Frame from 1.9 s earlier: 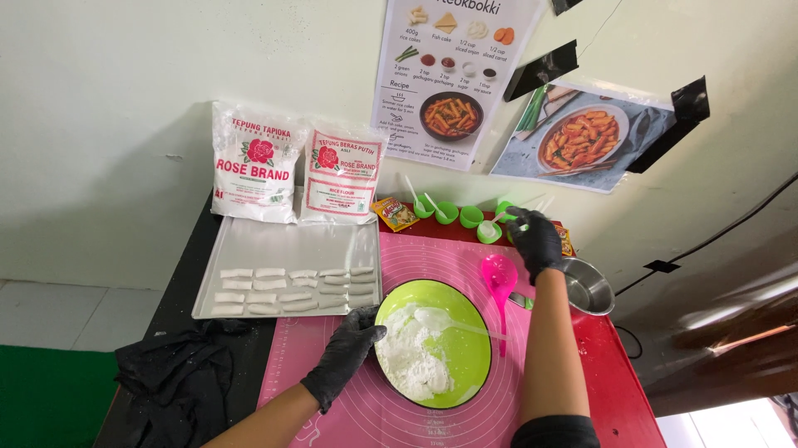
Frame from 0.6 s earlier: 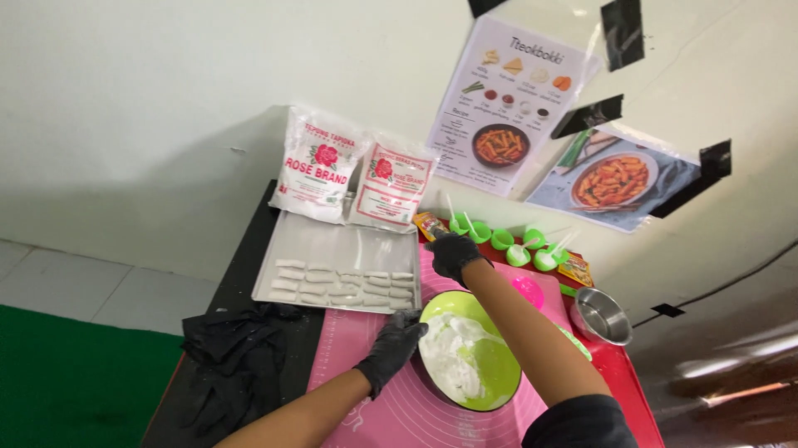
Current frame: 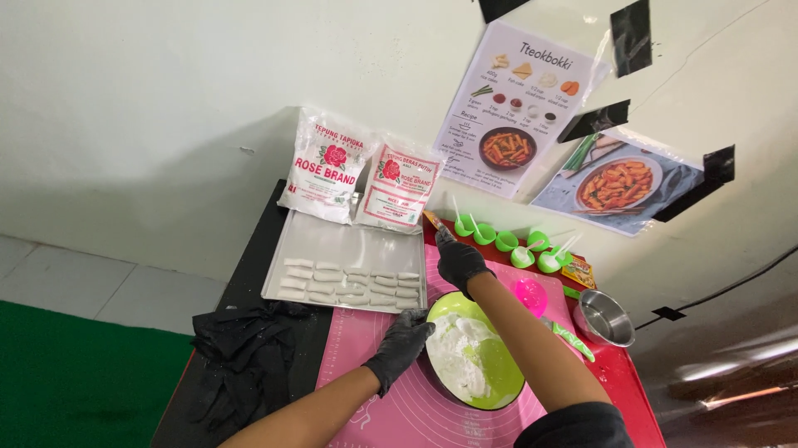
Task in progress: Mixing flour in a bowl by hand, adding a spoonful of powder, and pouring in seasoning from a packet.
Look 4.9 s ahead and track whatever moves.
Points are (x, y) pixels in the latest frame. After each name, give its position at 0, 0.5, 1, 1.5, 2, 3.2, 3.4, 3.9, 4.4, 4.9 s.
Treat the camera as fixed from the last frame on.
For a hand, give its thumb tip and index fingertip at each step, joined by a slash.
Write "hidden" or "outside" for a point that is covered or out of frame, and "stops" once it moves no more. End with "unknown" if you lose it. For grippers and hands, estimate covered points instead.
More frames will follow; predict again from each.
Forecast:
yellow-orange seasoning packet: (435, 223) (477, 225) (532, 273) (517, 297) (491, 309) (491, 297) stops
left hand: (432, 325)/(428, 315) (429, 325)/(426, 313) (431, 328)/(423, 314) (445, 307)/(425, 274) (495, 288)/(484, 290) (475, 294)/(465, 294) stops
right hand: (446, 257)/(438, 236) (492, 274)/(486, 241) (555, 308)/(558, 288) (553, 311)/(545, 296) (520, 295)/(509, 284) (496, 309)/(492, 305) (495, 309)/(492, 305) (493, 314)/(492, 311) (501, 308)/(498, 306) (501, 307)/(501, 309)

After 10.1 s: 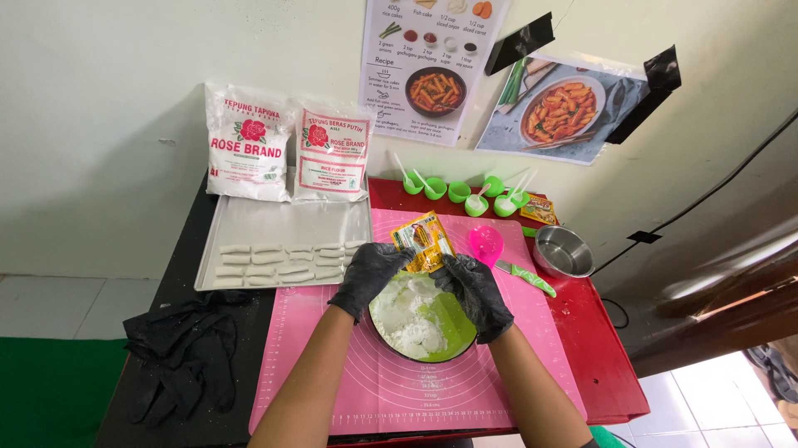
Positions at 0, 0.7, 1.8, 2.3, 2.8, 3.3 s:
yellow-orange seasoning packet: (423, 241) (424, 240) (422, 239) (413, 245) (406, 240) (384, 233)
left hand: (413, 254)/(407, 256) (417, 259)/(408, 256) (414, 252)/(405, 250) (401, 242)/(381, 224) (395, 233)/(372, 216) (379, 224)/(347, 213)
right hand: (446, 257)/(443, 267) (450, 255)/(446, 264) (445, 254)/(442, 267) (448, 257)/(437, 267) (445, 258)/(427, 263) (434, 266)/(439, 242)

